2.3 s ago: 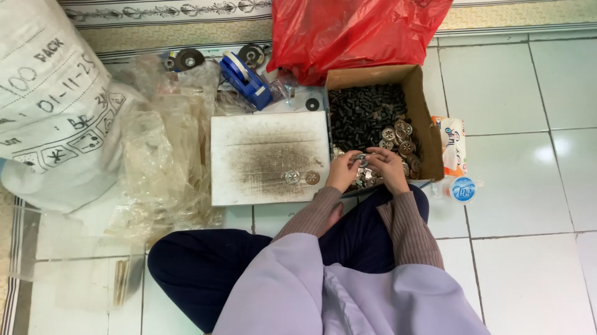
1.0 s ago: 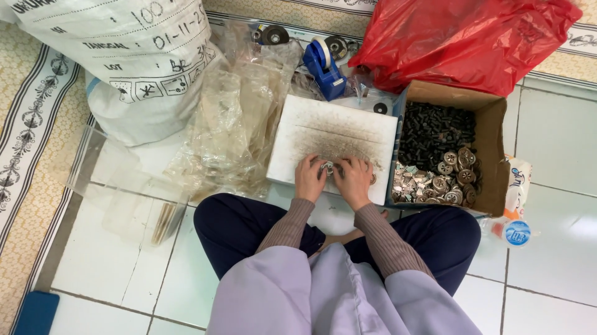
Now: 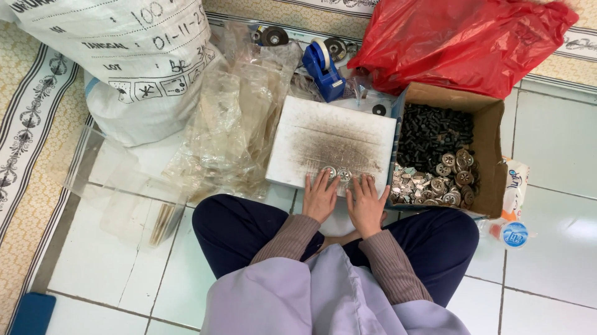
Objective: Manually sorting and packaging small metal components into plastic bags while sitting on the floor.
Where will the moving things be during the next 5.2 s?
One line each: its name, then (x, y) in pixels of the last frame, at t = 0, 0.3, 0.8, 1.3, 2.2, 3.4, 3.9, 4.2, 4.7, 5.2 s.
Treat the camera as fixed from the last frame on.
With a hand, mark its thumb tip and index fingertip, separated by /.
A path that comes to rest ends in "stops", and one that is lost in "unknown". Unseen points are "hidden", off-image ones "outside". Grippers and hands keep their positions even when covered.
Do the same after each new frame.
round metal disc: hidden hidden hidden hidden (436, 179) (425, 176) (367, 167) stops
left hand: (336, 191)/(340, 177) (335, 191)/(340, 178) (409, 182)/(415, 170) (426, 192)/(427, 181) (427, 177)/(427, 171) (420, 175)/(421, 170) (364, 165)/(360, 164) (355, 168)/(353, 161) (355, 171)/(353, 167) (437, 180)/(437, 171)
right hand: (347, 189)/(353, 178) (346, 190)/(355, 178) (419, 172)/(423, 166) (428, 183)/(436, 183) (436, 179)/(439, 178) (431, 181)/(434, 172) (371, 166)/(374, 164) (370, 166)/(372, 164) (375, 164)/(376, 162) (439, 171)/(449, 166)

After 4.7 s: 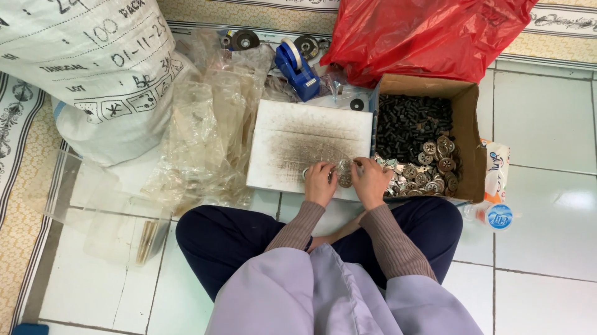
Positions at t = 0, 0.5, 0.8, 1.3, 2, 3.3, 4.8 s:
round metal disc: hidden hidden hidden (408, 167) (371, 181) (326, 162) (326, 162)
left hand: (336, 172)/(333, 167) (418, 172)/(418, 163) (404, 177)/(404, 169) (407, 165)/(406, 163) (370, 178)/(368, 177) (329, 173)/(322, 157) (404, 181)/(405, 175)
right hand: (354, 162)/(355, 161) (420, 163)/(429, 156) (406, 171)/(413, 166) (412, 168)/(413, 166) (371, 184)/(372, 179) (354, 163)/(353, 157) (423, 179)/(422, 179)

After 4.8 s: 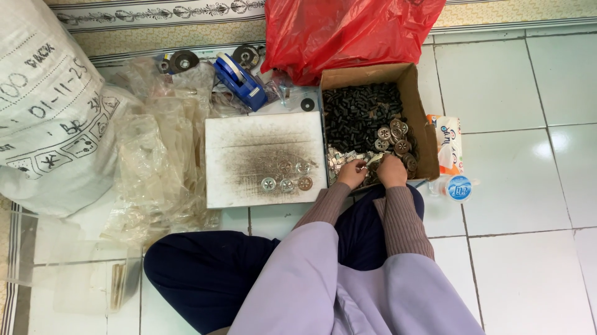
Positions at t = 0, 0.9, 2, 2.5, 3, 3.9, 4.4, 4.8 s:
round metal disc: hidden (354, 151) (261, 168) hidden hidden (262, 170) stops
left hand: (366, 169)/(366, 162) (350, 156)/(346, 147) (259, 170)/(252, 163) (273, 181)/(271, 166) (273, 181)/(272, 167) (320, 161)/(322, 152) (370, 165)/(365, 156) (368, 166)/(368, 159)
right hand: (383, 163)/(383, 164) (363, 153)/(363, 150) (275, 166)/(277, 158) (282, 181)/(280, 163) (283, 184)/(285, 164) (367, 143)/(382, 124) (368, 167)/(376, 155) (372, 166)/(377, 158)

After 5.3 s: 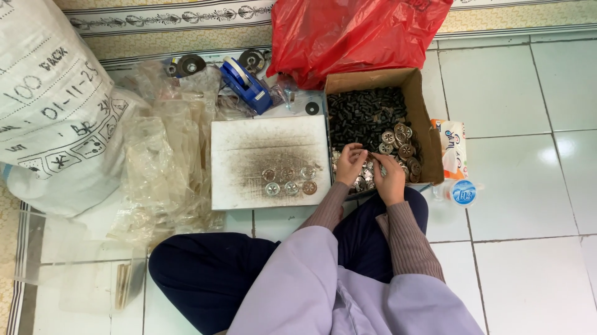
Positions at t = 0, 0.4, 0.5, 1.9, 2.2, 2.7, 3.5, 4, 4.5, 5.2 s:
round metal disc: (367, 154) (328, 159) (321, 157) (305, 154) stops
round metal disc: hidden hidden hidden hidden hidden hidden (354, 160) (351, 158) (263, 157) (270, 160)
round metal disc: hidden hidden hidden hidden hidden hidden (369, 160) (366, 158) (344, 161) (289, 155)
left hand: (367, 150)/(362, 146) (322, 156)/(323, 155) (316, 155)/(316, 153) (366, 166)/(359, 149) (368, 176)/(369, 169) (368, 174)/(368, 167) (358, 159)/(356, 157) (355, 156)/(351, 157) (259, 161)/(259, 157) (275, 167)/(272, 162)
right hand: (376, 158)/(373, 153) (335, 161)/(335, 155) (326, 160)/(326, 156) (372, 168)/(379, 162) (380, 173)/(379, 176) (376, 169)/(378, 169) (373, 156)/(374, 155) (370, 154)/(369, 161) (346, 158)/(346, 158) (291, 154)/(289, 150)

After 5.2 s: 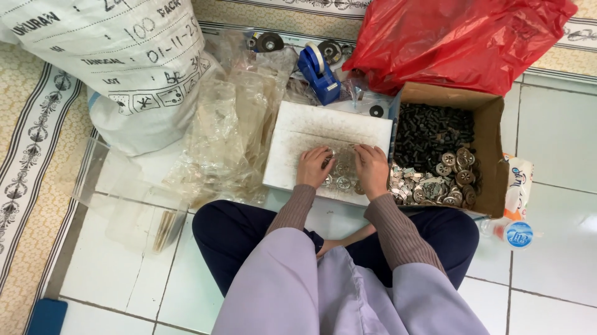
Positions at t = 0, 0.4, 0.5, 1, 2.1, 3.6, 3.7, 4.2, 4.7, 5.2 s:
round metal disc: hidden hidden hidden hidden hidden (403, 173) (393, 170) (366, 140) stops
left hand: (334, 160)/(331, 154) (334, 157)/(330, 152) (335, 158)/(332, 151) (331, 163)/(332, 152) (420, 196)/(418, 189) (402, 167)/(397, 166) (394, 165)/(390, 165) (350, 163)/(340, 144) stops
right hand: (356, 151)/(355, 146) (349, 160)/(345, 153) (350, 163)/(346, 154) (378, 156)/(373, 150) (424, 199)/(427, 197) (412, 175)/(407, 169) (398, 169)/(394, 166) (373, 141)/(374, 139) stops

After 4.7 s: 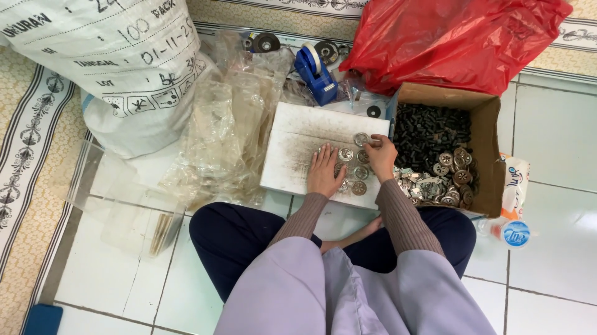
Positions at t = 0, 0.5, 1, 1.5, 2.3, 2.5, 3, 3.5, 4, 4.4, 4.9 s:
clear plastic bag: hidden hidden hidden hidden hidden hidden (226, 141) (230, 142) (226, 143) (222, 151) (235, 159)
left hand: (347, 167)/(337, 148) (347, 168)/(337, 150) (346, 168)/(337, 149) (345, 168)/(345, 151) (230, 169)/(216, 161) (239, 169)/(224, 166) (236, 168)/(238, 164) (225, 171)/(206, 167) (212, 169)/(212, 170) (209, 162)/(208, 162) (258, 188)/(254, 187)
right hand: (366, 145)/(373, 137) (366, 145)/(370, 136) (366, 144)/(368, 139) (344, 163)/(348, 148) (243, 173)/(237, 166) (244, 171)/(239, 159) (238, 169)/(240, 147) (251, 150)/(264, 134) (248, 160)/(253, 139) (235, 149)/(241, 143) (244, 145)/(233, 136)

